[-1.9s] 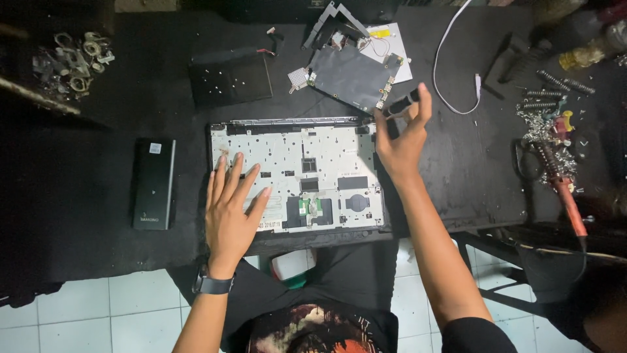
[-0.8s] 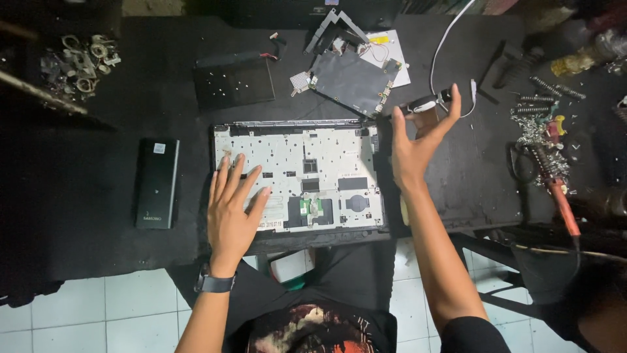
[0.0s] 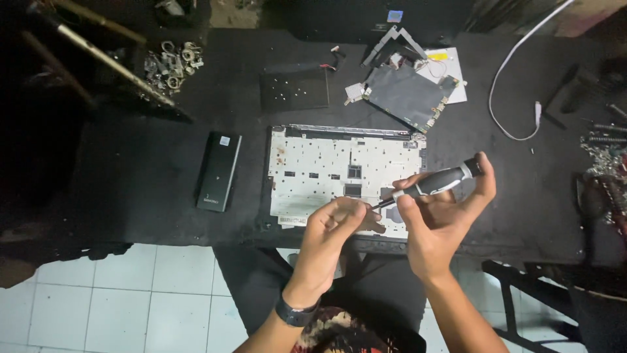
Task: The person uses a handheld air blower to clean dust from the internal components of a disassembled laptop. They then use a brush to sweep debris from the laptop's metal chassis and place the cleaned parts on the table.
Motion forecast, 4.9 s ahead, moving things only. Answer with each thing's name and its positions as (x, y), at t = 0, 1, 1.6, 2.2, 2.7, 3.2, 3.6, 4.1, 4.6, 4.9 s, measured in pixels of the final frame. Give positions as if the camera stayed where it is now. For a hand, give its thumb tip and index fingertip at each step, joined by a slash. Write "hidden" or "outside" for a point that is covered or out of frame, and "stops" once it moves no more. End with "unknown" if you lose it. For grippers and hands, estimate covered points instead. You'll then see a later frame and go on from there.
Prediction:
black and silver screwdriver: (437, 182) (428, 227) (299, 101) (291, 101) (286, 121) (278, 116) (281, 111) (283, 110) stops
left hand: (363, 210)/(368, 209) (288, 86)/(289, 78) (316, 185)/(295, 165) (311, 183)/(292, 159) (311, 182)/(293, 166) stops
right hand: (402, 191)/(476, 159) (405, 239)/(452, 212) (290, 116)/(313, 79) (281, 115)/(301, 77) (272, 134)/(277, 103) (276, 130)/(278, 101) (273, 126)/(282, 93) (277, 127)/(287, 89) (276, 128)/(287, 91) (279, 123)/(289, 87)

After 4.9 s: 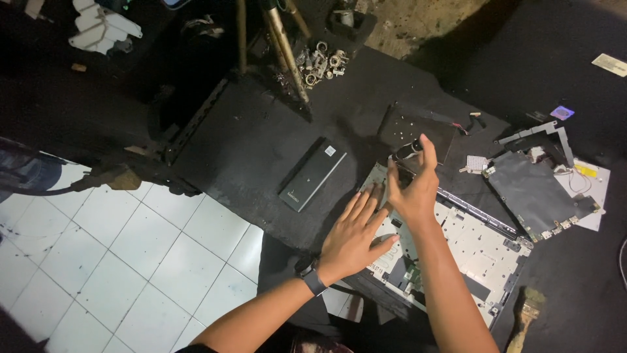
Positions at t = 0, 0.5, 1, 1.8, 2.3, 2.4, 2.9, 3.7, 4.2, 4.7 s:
black and silver screwdriver: (408, 151) (409, 150) (407, 151) (414, 148) (445, 146) (450, 150) (446, 148) outside outside outside
left hand: (400, 239)/(387, 210) (400, 238)/(390, 206) (400, 239)/(388, 210) (401, 237)/(391, 205) (399, 230)/(395, 198) (394, 215)/(395, 196) (408, 158)/(405, 163) (426, 143)/(425, 142) (427, 130)/(430, 127) (421, 155)/(425, 149)
right hand: (391, 162)/(424, 138) (391, 160)/(430, 135) (387, 165)/(425, 139) (394, 157)/(437, 133) (415, 151)/(474, 132) (422, 149)/(483, 129) (421, 151)/(477, 132) outside/(487, 346) outside/(439, 352) outside

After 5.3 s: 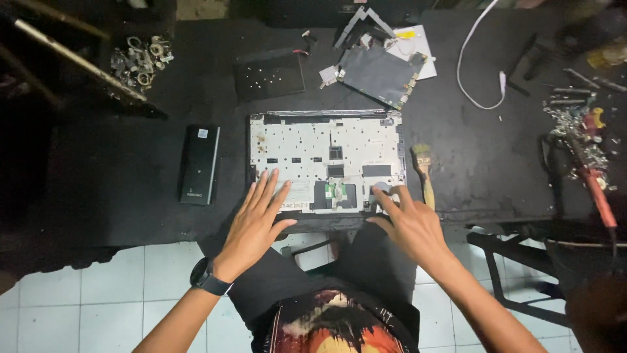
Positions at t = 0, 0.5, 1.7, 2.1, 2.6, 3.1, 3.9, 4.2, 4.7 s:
black and silver screwdriver: hidden hidden hidden (360, 237) (373, 235) (452, 140) (433, 157) stops
wooden-handled paintbrush: (424, 173) (424, 173) (424, 173) (424, 173) (424, 173) (424, 173) (448, 179) (312, 221) (294, 181)
perforated silver metal plate: (326, 167) (326, 167) (328, 185) (327, 184) (330, 185) (327, 181) (320, 190) (324, 189) (321, 199)
black laptop keyboard frame: (326, 165) (326, 165) (328, 182) (329, 142) stops
left hand: (295, 221)/(291, 182) (297, 221)/(292, 185) (253, 252)/(253, 240) (249, 273)/(251, 268) (293, 221)/(312, 199) (294, 213)/(313, 200) (300, 226)/(281, 201) (310, 233)/(309, 214) (308, 233)/(325, 229)
right hand: (374, 221)/(376, 192) (374, 220)/(375, 197) (390, 238)/(386, 219) (365, 243)/(363, 231) (375, 244)/(371, 229) (443, 154)/(463, 129) (485, 199)/(481, 188) (329, 213)/(317, 214) (289, 184)/(289, 193)

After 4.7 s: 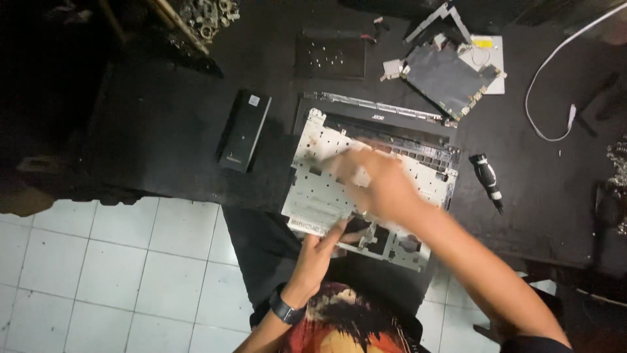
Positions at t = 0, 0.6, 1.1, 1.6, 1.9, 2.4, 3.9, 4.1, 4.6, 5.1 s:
wooden-handled paintbrush: (345, 169) (326, 201) (366, 189) (417, 151) (414, 168) (404, 204) (434, 179) (427, 163) (399, 258) (438, 238)
perforated silver metal plate: (363, 193) (366, 188) (361, 187) (355, 186) (352, 185) (352, 186) (337, 192) (337, 193) (341, 195) (336, 191)
left hand: (342, 224)/(356, 224) (343, 224)/(323, 255) (340, 220)/(341, 207) (296, 216)/(333, 204) (294, 215)/(331, 203) (298, 217)/(318, 195) (287, 216)/(306, 196) (288, 216)/(313, 201) (293, 220)/(310, 198) (292, 220)/(310, 199)
right hand: (341, 171)/(341, 180) (350, 210)/(334, 216) (377, 196)/(372, 199) (422, 158)/(419, 160) (428, 168)/(421, 174) (437, 228)/(416, 223) (450, 180)/(445, 181) (450, 175)/(445, 179) (419, 270)/(402, 270) (449, 241)/(450, 251)

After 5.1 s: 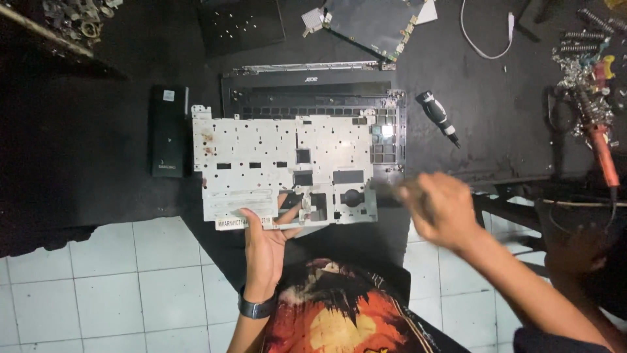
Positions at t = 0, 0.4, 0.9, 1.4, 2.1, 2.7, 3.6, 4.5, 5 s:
wooden-handled paintbrush: (397, 190) (355, 219) (369, 179) (365, 156) (283, 217) (247, 168) (222, 125) (393, 110) (396, 116)
perforated silver metal plate: (285, 170) (289, 171) (287, 172) (292, 171) (301, 168) (309, 176) (304, 178) (300, 174) (301, 171)
left hand: (243, 214)/(261, 185) (241, 216)/(258, 184) (236, 213)/(265, 188) (239, 210)/(274, 187) (221, 225)/(279, 194) (308, 220)/(292, 194) (299, 219)/(290, 196) (296, 219)/(276, 187) (296, 217)/(270, 186)
right hand: (406, 191)/(411, 201) (381, 224)/(367, 234) (378, 190)/(379, 191) (384, 170)/(380, 161) (283, 218)/(281, 219) (245, 164)/(251, 167) (227, 122)/(226, 115) (405, 95)/(410, 109) (416, 103)/(413, 111)

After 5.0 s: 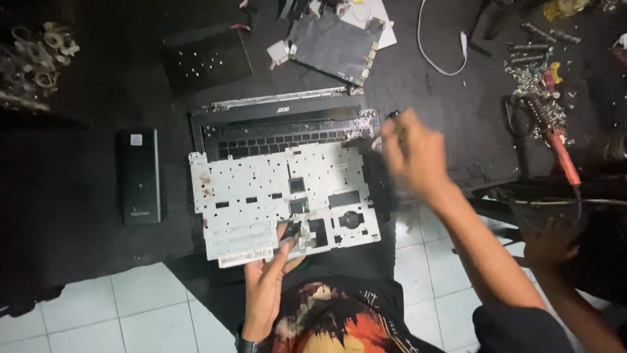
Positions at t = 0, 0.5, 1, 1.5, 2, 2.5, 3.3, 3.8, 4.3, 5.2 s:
wooden-handled paintbrush: (372, 140) (262, 161) (199, 182) (377, 142) (383, 208) (356, 213) (391, 211) (527, 263) (521, 250) (431, 219)
perforated silver metal plate: (285, 201) (283, 201) (284, 201) (286, 201) (284, 198) (283, 200) (285, 217) (448, 245) (416, 224) (314, 209)
left hand: (285, 249)/(255, 219) (284, 248)/(258, 215) (287, 250)/(283, 228) (289, 253)/(258, 220) (286, 253)/(256, 219) (238, 253)/(260, 217) (252, 263)/(242, 232) (350, 299)/(428, 332) outside/(461, 329) (242, 226)/(226, 208)
right hand: (390, 126)/(388, 134) (261, 154)/(262, 155) (197, 167)/(196, 169) (389, 126)/(391, 138) (398, 204)/(402, 204) (366, 207)/(357, 216) (400, 138)/(396, 170) (567, 247)/(482, 213) (532, 247)/(507, 216) (445, 179)/(421, 188)

